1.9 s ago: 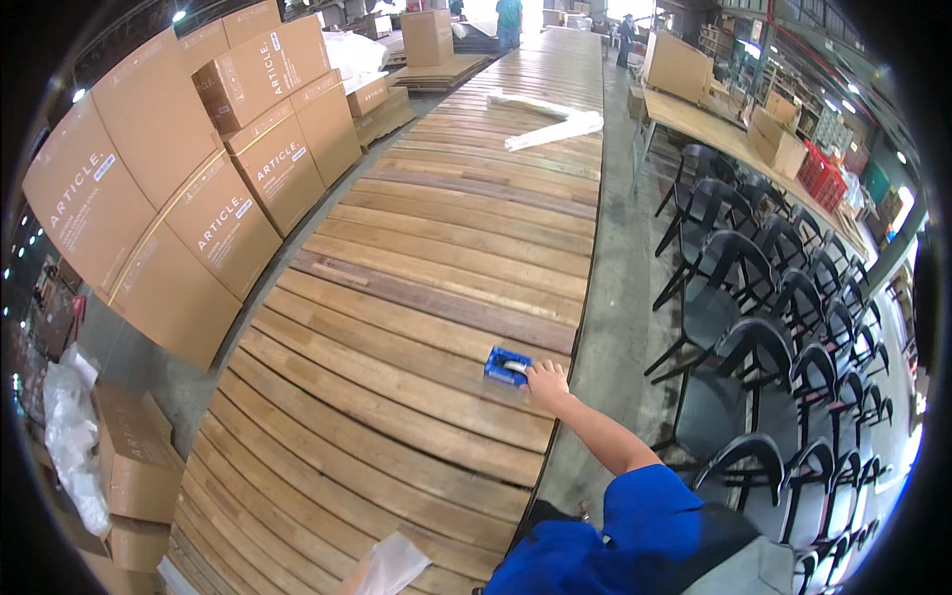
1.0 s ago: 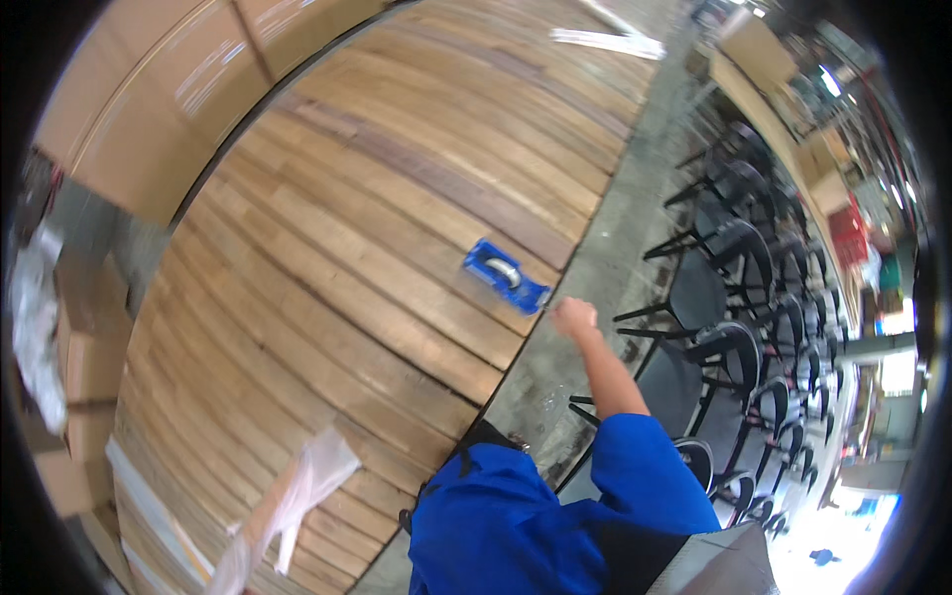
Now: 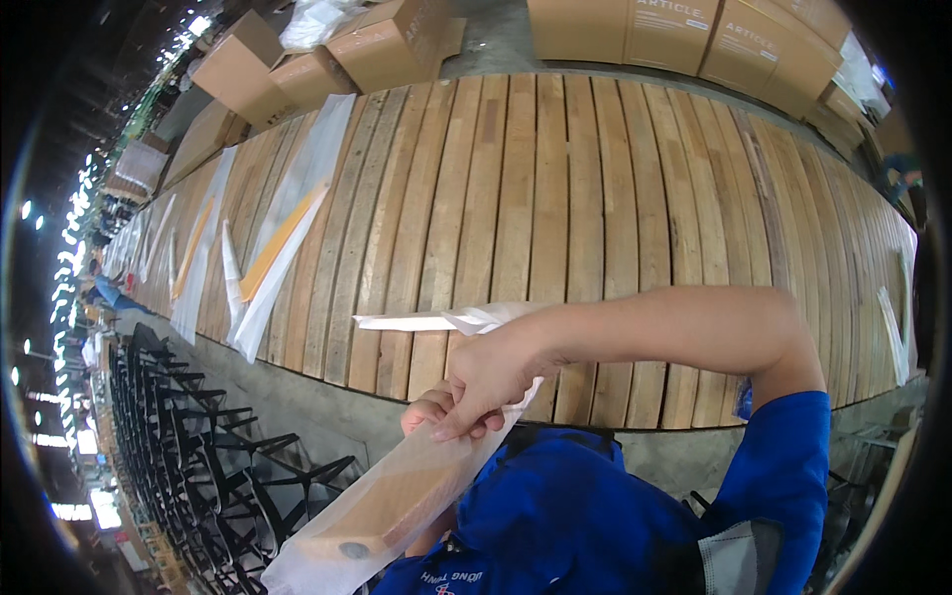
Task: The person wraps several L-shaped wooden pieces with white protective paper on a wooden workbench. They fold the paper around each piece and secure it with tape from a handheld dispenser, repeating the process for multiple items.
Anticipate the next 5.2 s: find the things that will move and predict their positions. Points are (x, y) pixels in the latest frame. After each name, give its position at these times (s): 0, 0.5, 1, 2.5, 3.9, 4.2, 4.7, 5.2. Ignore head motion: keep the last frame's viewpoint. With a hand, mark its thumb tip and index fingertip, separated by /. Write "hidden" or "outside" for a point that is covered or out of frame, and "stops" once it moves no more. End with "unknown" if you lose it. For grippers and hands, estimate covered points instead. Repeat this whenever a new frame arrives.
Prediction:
L-shaped wooden piece fully wrapped in white: (454, 439) (463, 334) (538, 228) (579, 320) (537, 325) (544, 325) (535, 318) (533, 332)
left hand: (452, 433)/(450, 416) (460, 336)/(453, 305) (488, 238)/(495, 225) (492, 346)/(491, 326) (509, 330)/(505, 329) (513, 346)/(506, 332) (508, 349)/(496, 330) (510, 356)/(496, 337)
right hand: (439, 442)/(490, 430) (495, 324)/(544, 345) (538, 273)/(556, 242) (618, 295)/(611, 291) (515, 360)/(518, 347) (518, 355)/(524, 345) (516, 347)/(511, 337) (520, 364)/(516, 346)

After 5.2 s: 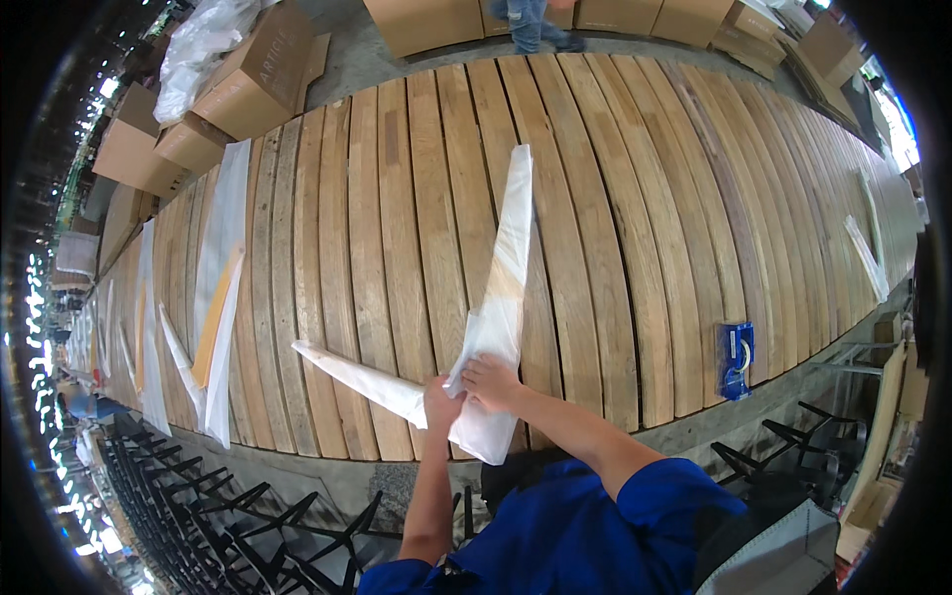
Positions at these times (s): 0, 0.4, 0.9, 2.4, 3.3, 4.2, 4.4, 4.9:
blue tape dispenser: (735, 360) (735, 360) (735, 360) (735, 360) (735, 360) (738, 358) (722, 364) (583, 440)
L-shaped wooden piece fully wrapped in white: (482, 363) (490, 356) (468, 370) (480, 383) stops
left hand: (465, 393)/(445, 376) (471, 390)/(454, 378) (446, 384)/(427, 370) (480, 408)/(467, 390) (479, 410)/(471, 399) (465, 468)/(456, 455) (467, 484)/(460, 476) (447, 511)/(446, 505)
right hand: (476, 400)/(468, 382) (498, 397)/(496, 382) (732, 382)/(735, 382) (460, 387)/(476, 386) (476, 389)/(503, 384) (728, 356)/(754, 336) (712, 363)/(731, 347) (580, 437)/(601, 405)

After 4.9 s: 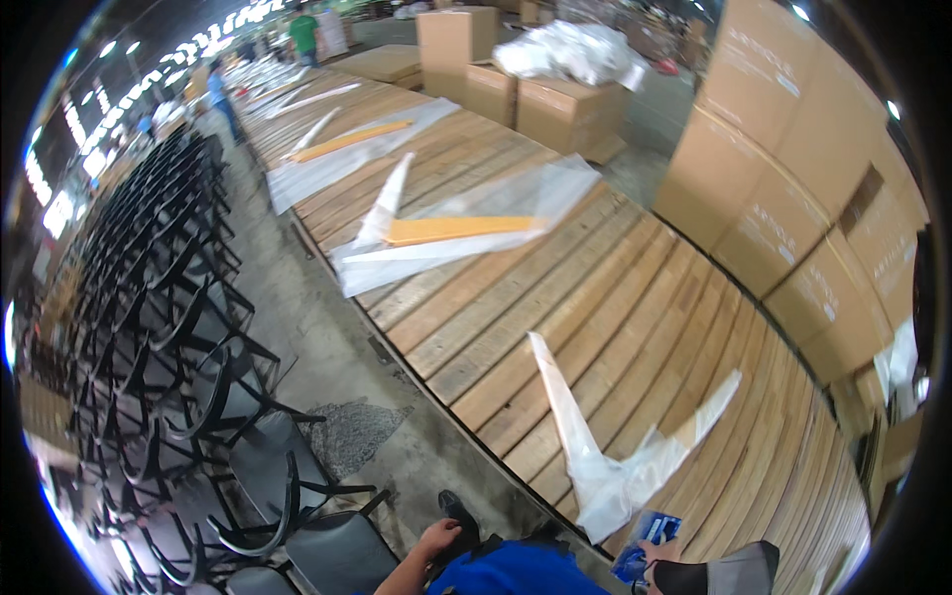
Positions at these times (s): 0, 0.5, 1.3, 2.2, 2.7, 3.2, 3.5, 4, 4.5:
blue tape dispenser: (647, 546) (530, 424) (505, 312) stops
L-shaped yellow wooden piece with one wrapped leg: (439, 229) (439, 229) (439, 229) (439, 229) (439, 229) (439, 229) (439, 229) (431, 231) (455, 192)
white protective wrapping sheet: (476, 216) (476, 216) (476, 216) (448, 147) (383, 93) (448, 236) (504, 271) stops
left hand: (460, 527)/(455, 523) (395, 463)/(394, 462) (362, 285)/(363, 268) (408, 324)/(411, 324) (424, 346)/(430, 345) (355, 291)/(357, 289) (369, 232)/(357, 227) (392, 223)/(375, 210) (390, 204)/(386, 208)
right hand: (639, 546)/(666, 535) (524, 426)/(557, 406) (499, 310)/(533, 309) (577, 273)/(579, 278) (362, 107)/(315, 140) (346, 120)/(313, 123) (419, 241)/(437, 258) (438, 244)/(452, 266) (464, 203)/(486, 212)

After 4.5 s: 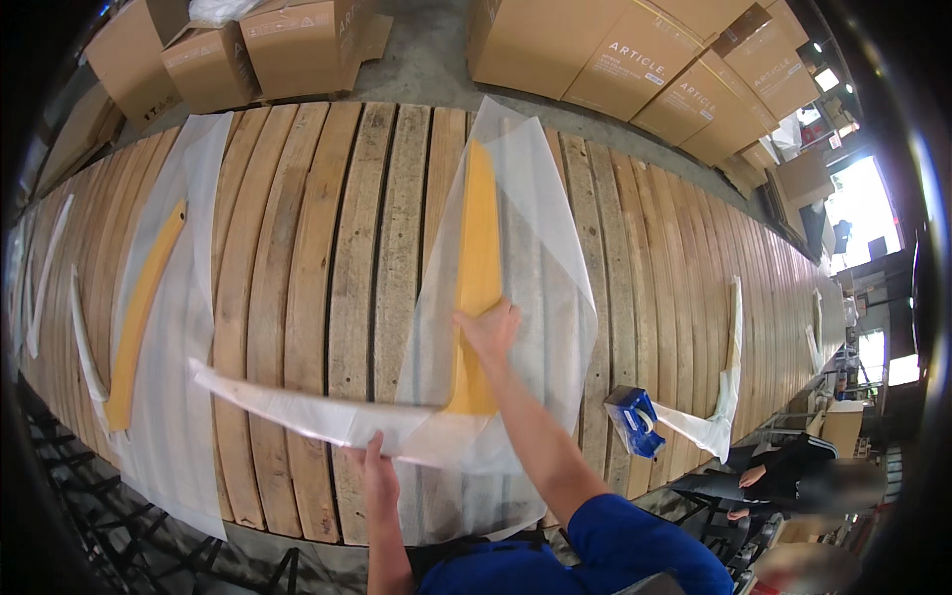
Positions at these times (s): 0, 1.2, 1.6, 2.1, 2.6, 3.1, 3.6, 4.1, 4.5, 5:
L-shaped yellow wooden piece with one wrapped leg: (476, 339) (495, 293) (495, 293) (495, 293) (495, 293) (495, 293) (495, 293) (495, 293) (469, 272) (482, 293)
white protective wrapping sheet: (513, 312) (473, 377) (490, 385) (513, 297) (475, 269) (487, 260) (461, 274) (458, 286) (472, 285) (522, 242)
left hand: (377, 433)/(349, 422) (394, 510)/(389, 504) (387, 469)/(395, 469) (510, 380)/(506, 345) (503, 334)/(505, 315) (512, 338)/(510, 324) (469, 357)/(462, 338) (515, 340)/(498, 299) (507, 329)/(477, 290) (513, 333)/(481, 292)
right hand: (461, 318)/(501, 304) (499, 493)/(505, 487) (555, 483)/(542, 476) (572, 312)/(573, 296) (536, 379)/(547, 385) (524, 378)/(530, 367) (466, 411)/(462, 394) (507, 276)/(528, 269) (470, 241)/(498, 236) (487, 287)/(539, 266)

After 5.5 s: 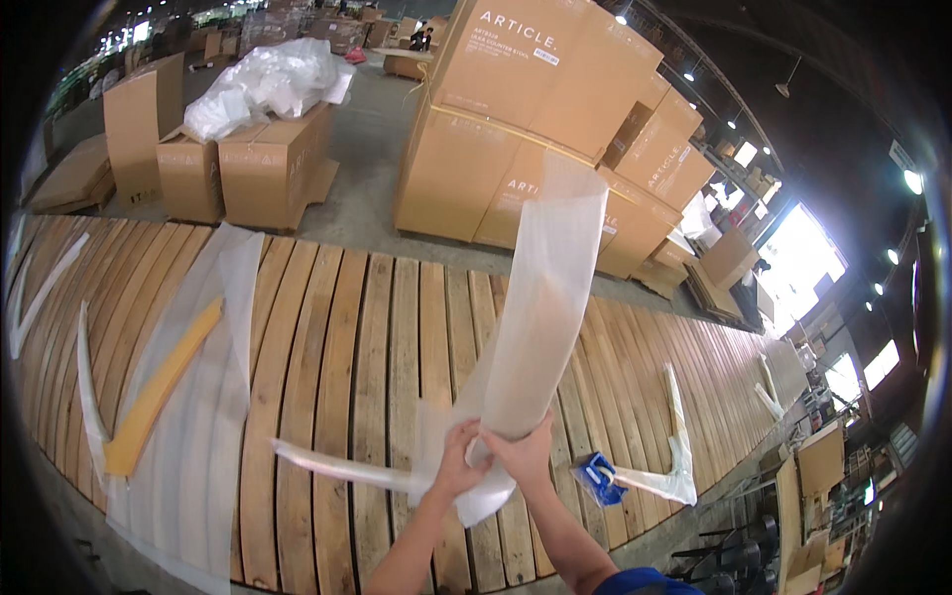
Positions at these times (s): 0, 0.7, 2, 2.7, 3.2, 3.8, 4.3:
L-shaped yellow wooden piece with one wrapped leg: (509, 416) (486, 436) (519, 463) (544, 441) (568, 434) (543, 459) (542, 478)
white protective wrapping sheet: (528, 335) (533, 345) (450, 436) (454, 365) (492, 361) (463, 359) (534, 385)
left hand: (488, 456)/(476, 422) (504, 432)/(497, 405) (431, 450)/(420, 414) (281, 288)/(268, 288) (535, 446)/(523, 408) (504, 482)/(509, 453) (504, 472)/(499, 437)
right hand: (485, 432)/(534, 402) (486, 443)/(536, 414) (486, 456)/(512, 428) (487, 461)/(528, 425) (548, 436)/(539, 415) (498, 296)/(457, 300) (672, 380)/(646, 367)

